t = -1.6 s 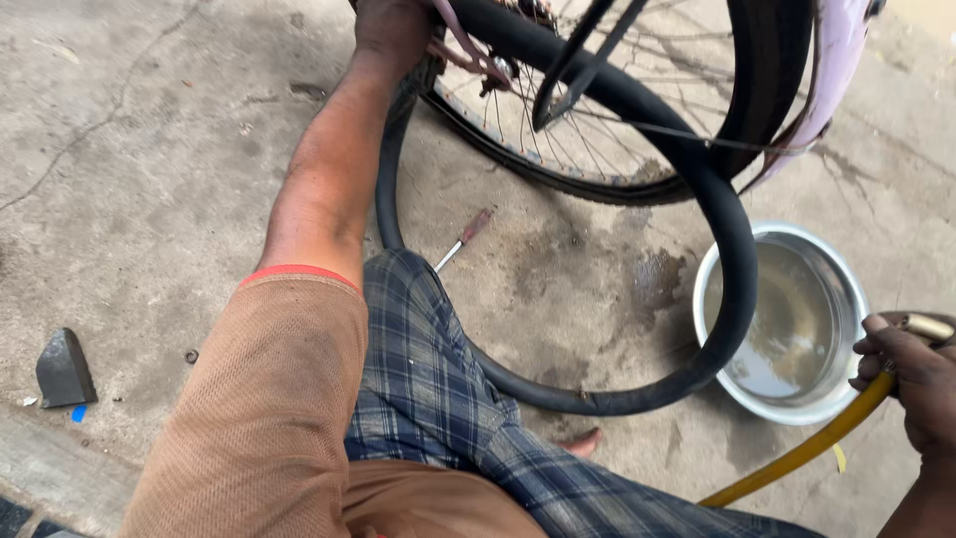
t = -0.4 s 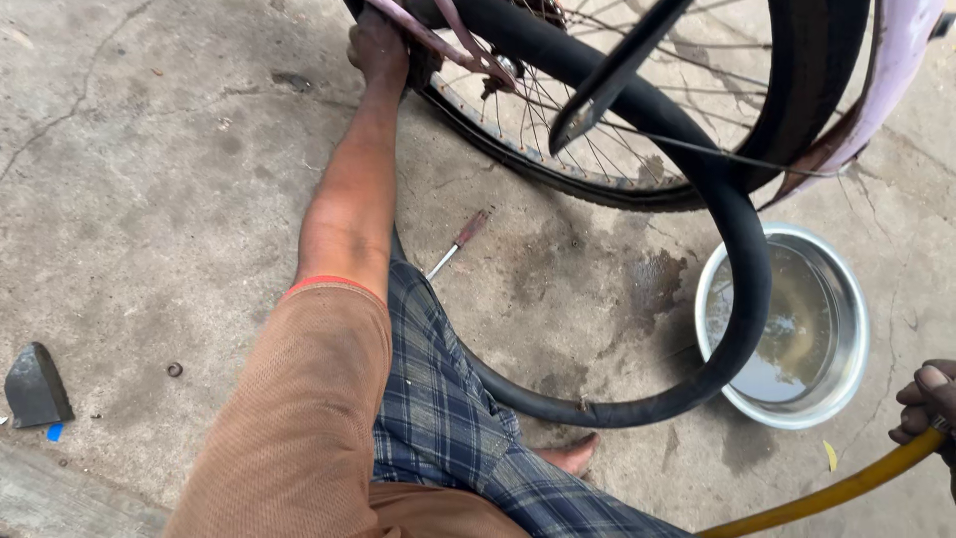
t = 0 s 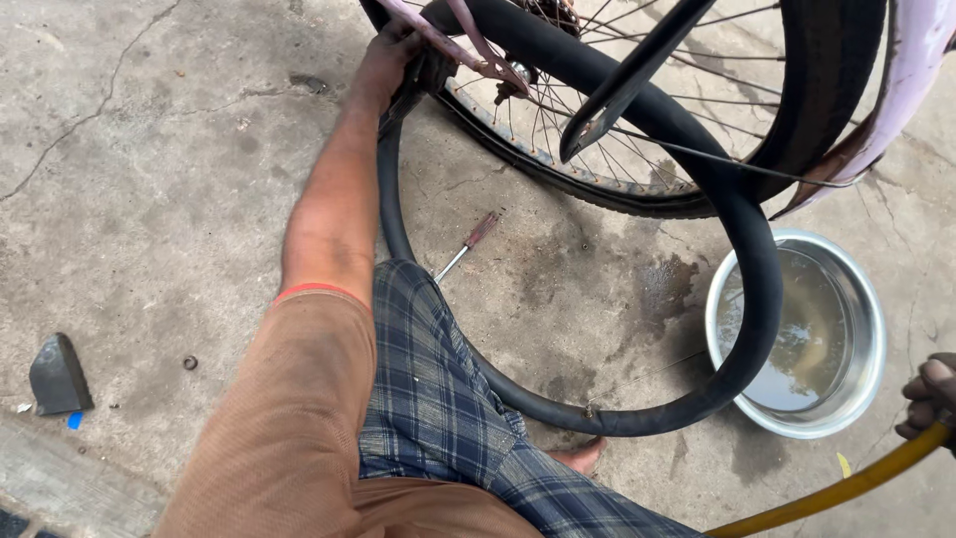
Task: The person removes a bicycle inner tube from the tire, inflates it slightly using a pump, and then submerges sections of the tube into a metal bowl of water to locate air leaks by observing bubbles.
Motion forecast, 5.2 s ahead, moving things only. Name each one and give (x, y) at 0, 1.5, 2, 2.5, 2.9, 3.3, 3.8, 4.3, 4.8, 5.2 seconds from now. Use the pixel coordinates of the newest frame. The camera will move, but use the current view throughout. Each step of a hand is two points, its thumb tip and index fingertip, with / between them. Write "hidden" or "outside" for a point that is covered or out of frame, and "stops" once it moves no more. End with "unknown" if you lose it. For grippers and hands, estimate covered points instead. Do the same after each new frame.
black rubber inner tube: (665, 417) (659, 396) (706, 419) (860, 426) (832, 463) (813, 454) (820, 447) (803, 439) (802, 437) (792, 434)
yellow air hose with metal nozzle: (848, 487) (830, 437) (805, 451) (777, 467) (757, 478) (773, 476) (763, 469) (761, 466) (760, 467) (752, 463)
left hand: (421, 40)/(425, 29) (587, 408)/(610, 360) (652, 418)/(660, 397) (758, 406)/(820, 359) (755, 444)/(785, 407) (761, 462)/(763, 403) (765, 453)/(761, 401) (752, 453)/(731, 408) (752, 454)/(729, 408) (739, 444)/(721, 394)

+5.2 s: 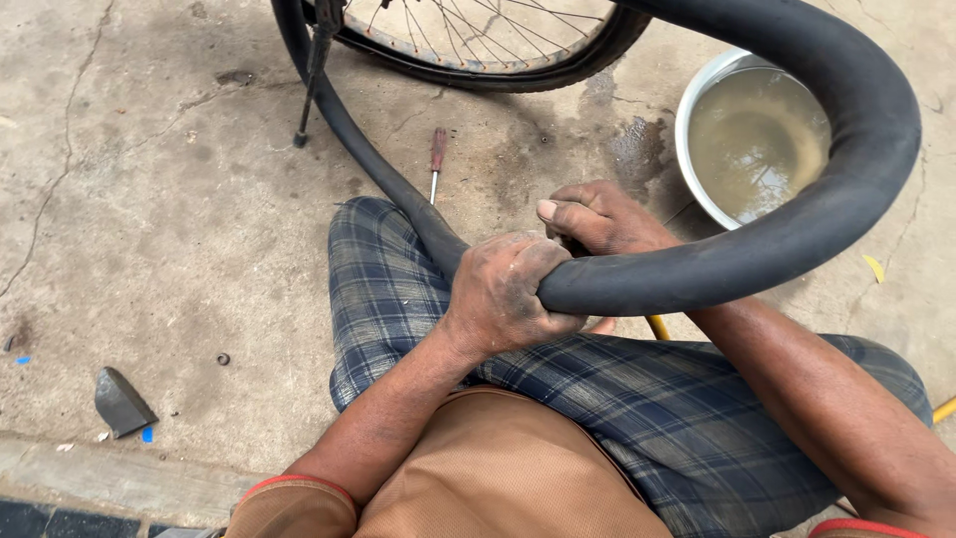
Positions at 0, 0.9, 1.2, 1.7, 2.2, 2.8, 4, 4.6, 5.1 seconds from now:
black rubber inner tube: (642, 282) (672, 254) (672, 283) (659, 293) (652, 265) (649, 256) (626, 273) stops
yellow air hose with metal nozzle: (657, 326) (598, 320) (565, 315) stops
round metal bowl of water: (765, 142) (765, 142) (765, 142) (765, 142) (772, 184) (765, 135) (752, 168) (695, 185) (617, 208)
left hand: (599, 310)/(564, 269) (619, 283)/(616, 233) (629, 304)/(632, 255) (643, 331)/(652, 207) (567, 275)/(560, 232) (569, 269)/(556, 224) (546, 285)/(526, 236) (549, 290)/(531, 237) (550, 287)/(533, 239)
right hand: (545, 203)/(562, 245) (578, 222)/(595, 232) (567, 220)/(583, 222) (624, 193)/(637, 190) (717, 175)/(747, 169) (677, 201)/(711, 190) (678, 190)/(680, 192) (601, 213)/(606, 211) (517, 251)/(509, 238)

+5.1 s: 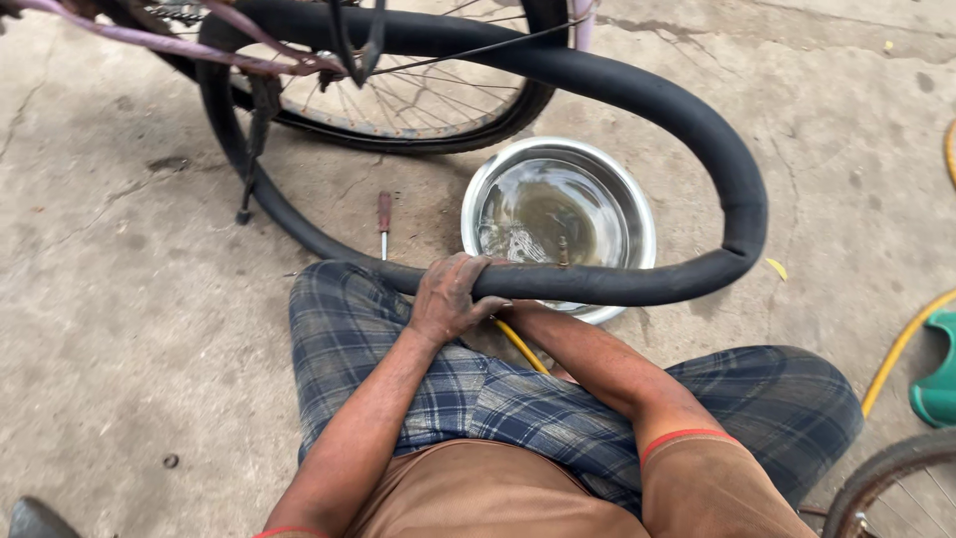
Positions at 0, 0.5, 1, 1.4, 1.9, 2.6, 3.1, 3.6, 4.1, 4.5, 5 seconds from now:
black rubber inner tube: (568, 284) (585, 304) (577, 298) (596, 298) (547, 273) (542, 281) stops
round metal bowl of water: (557, 227) (550, 284) (544, 247) stops
left hand: (506, 303)/(487, 261) (549, 319)/(540, 276) (560, 325)/(547, 295) (536, 316)/(526, 294) (508, 292)/(485, 286) (505, 300)/(483, 298) (503, 297)/(484, 298) (515, 302)/(486, 299) stops
right hand: (469, 280)/(460, 270) (434, 291)/(431, 288) (573, 232)/(585, 219) (653, 263)/(663, 248) (588, 274)/(608, 247) (576, 281)/(597, 260) stops

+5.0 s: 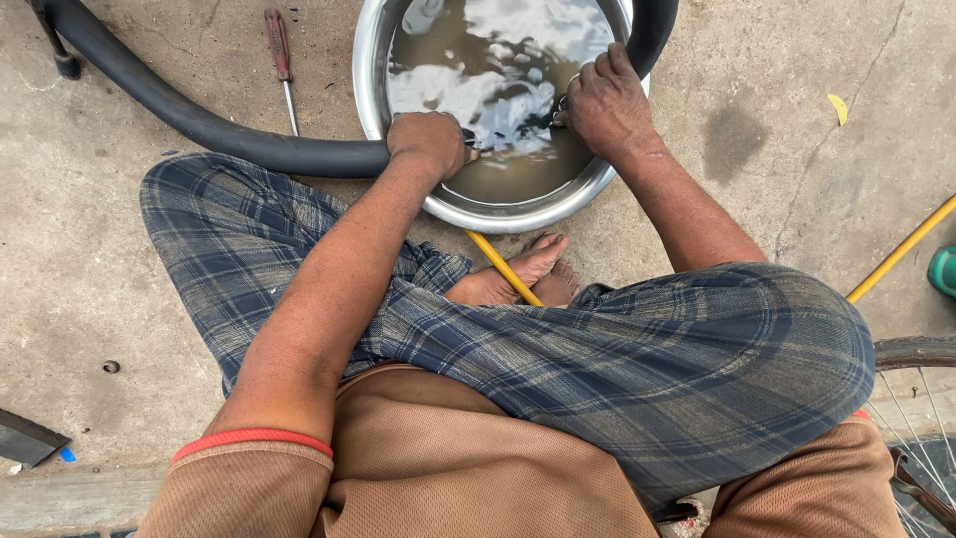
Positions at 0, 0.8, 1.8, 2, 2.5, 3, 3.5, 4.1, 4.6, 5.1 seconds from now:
black rubber inner tube: (511, 129) (511, 129) (517, 125) (521, 122) (546, 89) (547, 80) (560, 76) stops
left hand: (474, 160)/(438, 152) (476, 161)/(437, 155) (469, 170)/(444, 137) (467, 170)/(449, 135) (466, 138)/(433, 103) (430, 83)/(400, 55) (405, 68)/(395, 63) stops
right hand: (560, 117)/(592, 91) (557, 120)/(589, 91) (568, 121)/(593, 90) (556, 139)/(577, 92) (599, 98)/(625, 74) (595, 96)/(639, 60) (574, 99)/(614, 66) stops

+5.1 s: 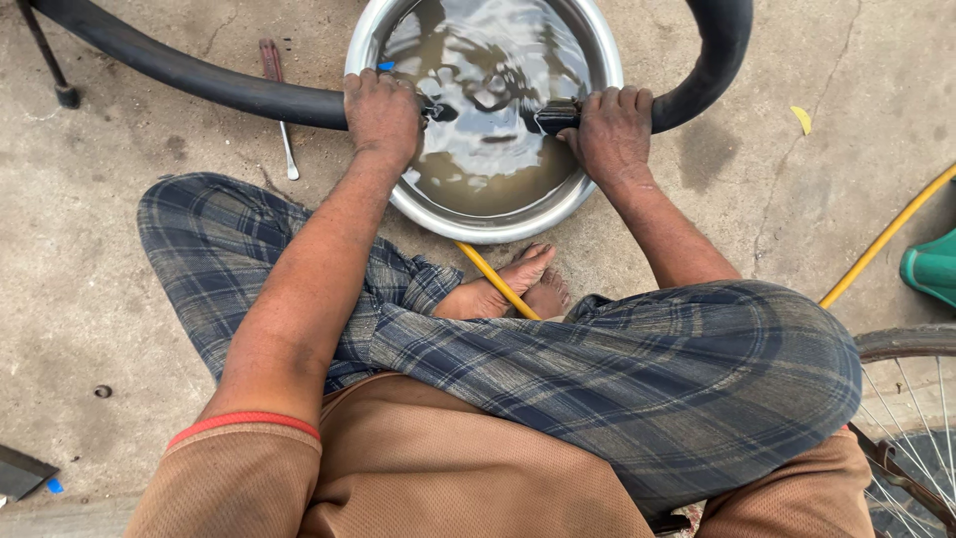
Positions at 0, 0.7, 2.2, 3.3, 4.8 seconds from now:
black rubber inner tube: (550, 118) (554, 118) (541, 116) (547, 127) (546, 157)
left hand: (407, 109)/(395, 97) (408, 117)/(390, 100) (397, 112)/(381, 90) (401, 113)/(388, 96) (428, 161)/(415, 103)
right hand: (562, 139)/(600, 110) (558, 138)/(597, 100) (570, 140)/(560, 104) (597, 102)/(600, 110) (599, 174)/(621, 134)

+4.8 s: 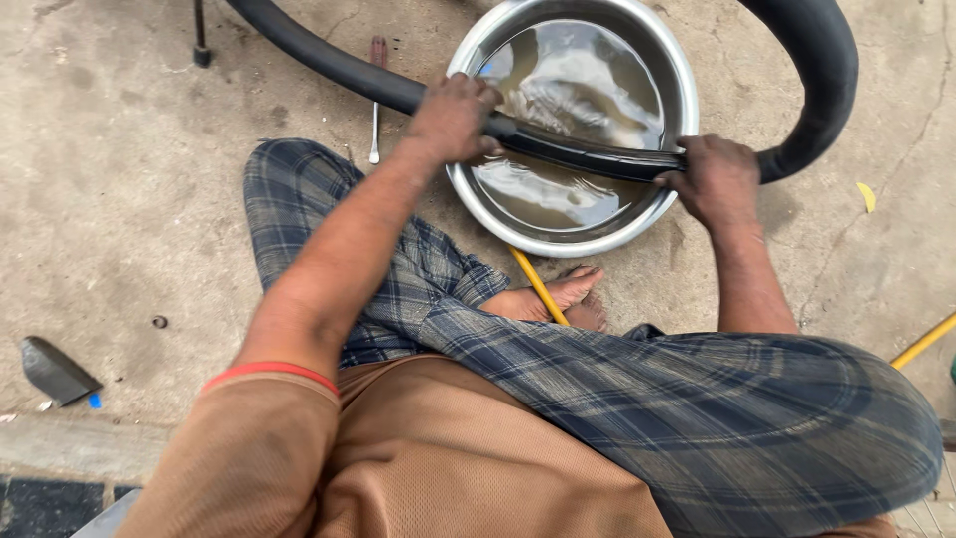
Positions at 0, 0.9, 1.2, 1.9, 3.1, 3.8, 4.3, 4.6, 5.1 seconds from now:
black rubber inner tube: (605, 158) (631, 142) (631, 145) (631, 148) (630, 144) (630, 143) (631, 151) (611, 218) (611, 236)
left hand: (493, 148)/(491, 92) (482, 92)/(483, 72) (472, 101)/(482, 77) (475, 92)/(481, 80) (474, 91)/(483, 73) (471, 98)/(481, 76) (464, 82)/(483, 50) (275, 2)/outside outside
right hand: (653, 181)/(679, 146) (707, 170)/(738, 154) (690, 179)/(715, 164) (686, 181)/(709, 165) (686, 179)/(710, 167) (684, 178)/(708, 164) (695, 178)/(716, 160) (692, 191)/(708, 154) (697, 39)/outside

